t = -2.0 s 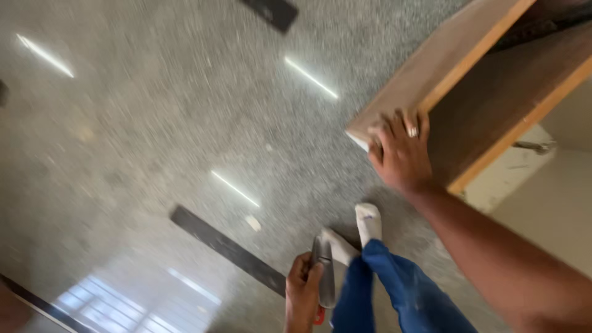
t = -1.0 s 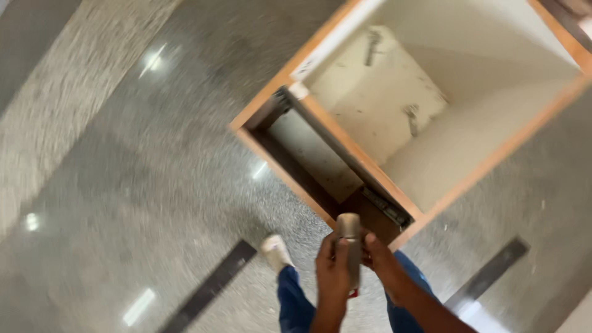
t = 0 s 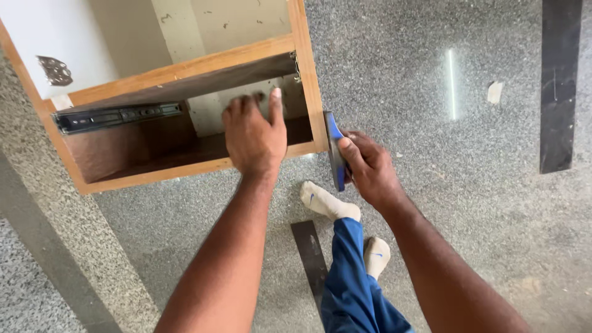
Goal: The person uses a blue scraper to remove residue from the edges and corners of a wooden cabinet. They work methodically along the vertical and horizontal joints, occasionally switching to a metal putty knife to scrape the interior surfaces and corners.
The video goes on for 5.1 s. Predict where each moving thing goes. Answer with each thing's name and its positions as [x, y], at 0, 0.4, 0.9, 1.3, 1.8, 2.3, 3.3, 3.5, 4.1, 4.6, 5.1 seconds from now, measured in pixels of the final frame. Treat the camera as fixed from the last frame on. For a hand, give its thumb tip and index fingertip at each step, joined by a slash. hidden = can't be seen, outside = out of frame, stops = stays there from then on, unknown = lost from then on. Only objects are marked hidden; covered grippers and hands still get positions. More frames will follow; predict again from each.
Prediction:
blue hand sanding block with red handle: [336, 152] [337, 167] [340, 165] [339, 171] [333, 119] [329, 95] [329, 100] [336, 147] [330, 101] [337, 141] [333, 123]
left hand: [280, 92]/[262, 96] [274, 100]/[269, 111] [276, 102]/[273, 113] [275, 102]/[271, 108] [278, 103]/[275, 113] [278, 106]/[275, 114] [278, 107]/[271, 111] [275, 102]/[270, 105] [279, 108]/[274, 113] [276, 112]/[265, 98] [284, 33]/[260, 33]
right hand: [345, 136]/[336, 134] [342, 143]/[337, 137] [342, 137]/[343, 144] [343, 135]/[343, 138] [337, 103]/[336, 102] [336, 87]/[336, 85] [339, 81]/[338, 86] [338, 123]/[343, 114] [339, 90]/[339, 87] [342, 120]/[343, 116] [336, 100]/[337, 96]

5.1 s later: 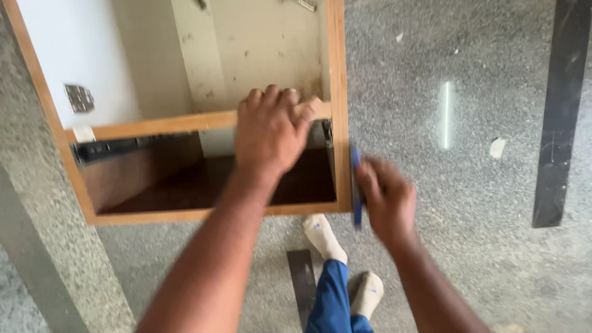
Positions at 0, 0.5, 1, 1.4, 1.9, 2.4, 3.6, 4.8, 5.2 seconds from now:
blue hand sanding block with red handle: [356, 185] [356, 163] [357, 204] [360, 208] [356, 215] [354, 179] [356, 195] [443, 222] [400, 248]
left hand: [321, 100]/[294, 90] [289, 63]/[276, 89] [314, 52]/[290, 83] [304, 41]/[295, 60] [294, 59]/[289, 79] [297, 58]/[289, 76] [295, 59]/[290, 72] [313, 64]/[305, 43] [350, 193]/[333, 165]
right hand: [363, 165]/[362, 158] [364, 143]/[362, 144] [364, 189]/[362, 183] [366, 199]/[365, 201] [362, 187]/[362, 189] [365, 171]/[364, 176] [367, 181]/[364, 186] [473, 206]/[445, 192] [418, 237]/[405, 233]

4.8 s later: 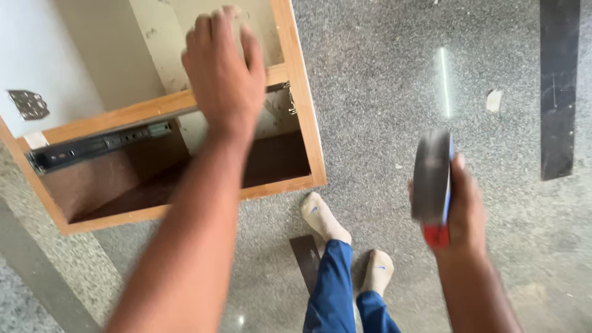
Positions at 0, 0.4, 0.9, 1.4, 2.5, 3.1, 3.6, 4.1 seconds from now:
blue hand sanding block with red handle: [434, 181] [391, 217] [337, 196] [328, 128] [310, 50] outside [309, 29] [323, 75]
left hand: [251, 18]/outside [326, 164]/[300, 135] [285, 131]/[279, 141] [288, 133]/[282, 139] [290, 144]/[285, 146] [289, 140]/[284, 136] stops
right hand: [464, 158]/[434, 148] [409, 202]/[395, 200] [343, 177]/[334, 177] [335, 115]/[333, 114] [317, 13]/[320, 50] outside outside/[318, 23] [335, 56]/[332, 78]

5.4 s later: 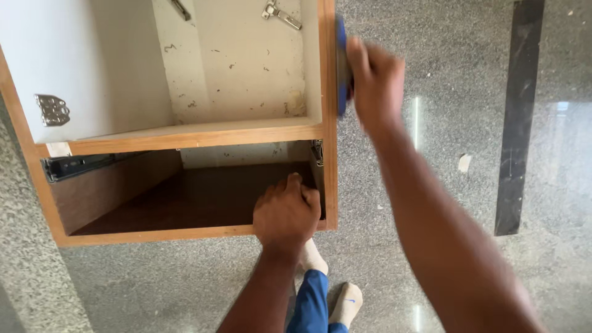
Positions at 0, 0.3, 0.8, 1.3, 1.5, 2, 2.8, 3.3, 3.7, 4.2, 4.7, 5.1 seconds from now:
blue hand sanding block with red handle: [342, 67] [343, 166] [346, 233] [345, 216] [343, 134] [375, 226] [345, 239] [340, 201] [347, 235] [341, 211] [344, 201] [344, 93]
left hand: [303, 187]/[297, 180] [304, 185]/[298, 183] [305, 192]/[296, 187] [304, 191]/[295, 189] [304, 185]/[297, 177] [340, 194]/[311, 184] [307, 182]/[292, 192] [306, 184]/[298, 189] [303, 188]/[295, 189] [306, 185]/[295, 178] stops
right hand: [354, 50]/[345, 72] [359, 143]/[352, 159] [356, 203]/[351, 208] [355, 189]/[350, 185] [356, 122]/[348, 136] [396, 212]/[381, 216] [353, 218]/[345, 217] [351, 195]/[348, 204] [348, 207]/[346, 205] [348, 193]/[346, 191] [355, 183]/[351, 182] [354, 81]/[347, 103]

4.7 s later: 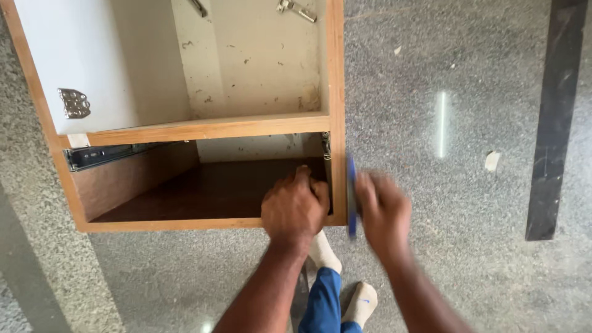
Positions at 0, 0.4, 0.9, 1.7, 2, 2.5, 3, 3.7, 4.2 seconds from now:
blue hand sanding block with red handle: [352, 197] [352, 84] [352, 61] [351, 197] [352, 143] [350, 101] [383, 244] [351, 231] [348, 185]
left hand: [314, 183]/[306, 178] [312, 183]/[304, 175] [314, 184]/[305, 176] [312, 181]/[304, 175] [311, 180]/[305, 179] [312, 177]/[303, 166] [361, 197]/[324, 179] [317, 171]/[308, 178] [318, 173]/[310, 179]
right hand: [362, 178]/[360, 177] [363, 71]/[355, 94] [368, 50]/[363, 79] [362, 175]/[357, 186] [366, 134]/[360, 145] [365, 86]/[355, 103] [401, 230]/[386, 232] [354, 210]/[350, 205] [357, 179]/[357, 178]

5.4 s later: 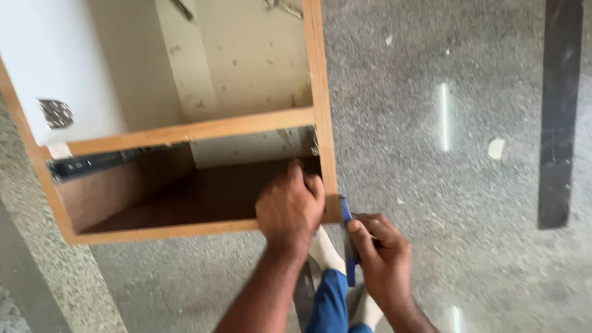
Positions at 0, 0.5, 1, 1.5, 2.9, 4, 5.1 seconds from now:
blue hand sanding block with red handle: [349, 240] [392, 206] [371, 248] [346, 226] [341, 167] [379, 194] [335, 117]
left hand: [310, 170]/[298, 159] [310, 166]/[300, 165] [340, 200]/[313, 171] [286, 67]/[271, 99] [287, 73]/[280, 84] [304, 75]/[289, 75] [286, 69]/[284, 73]
right hand: [353, 205]/[354, 203] [410, 192]/[396, 193] [384, 235]/[372, 234] [352, 215]/[346, 212] [345, 154]/[345, 152] [396, 181]/[380, 189] [337, 121]/[335, 117]

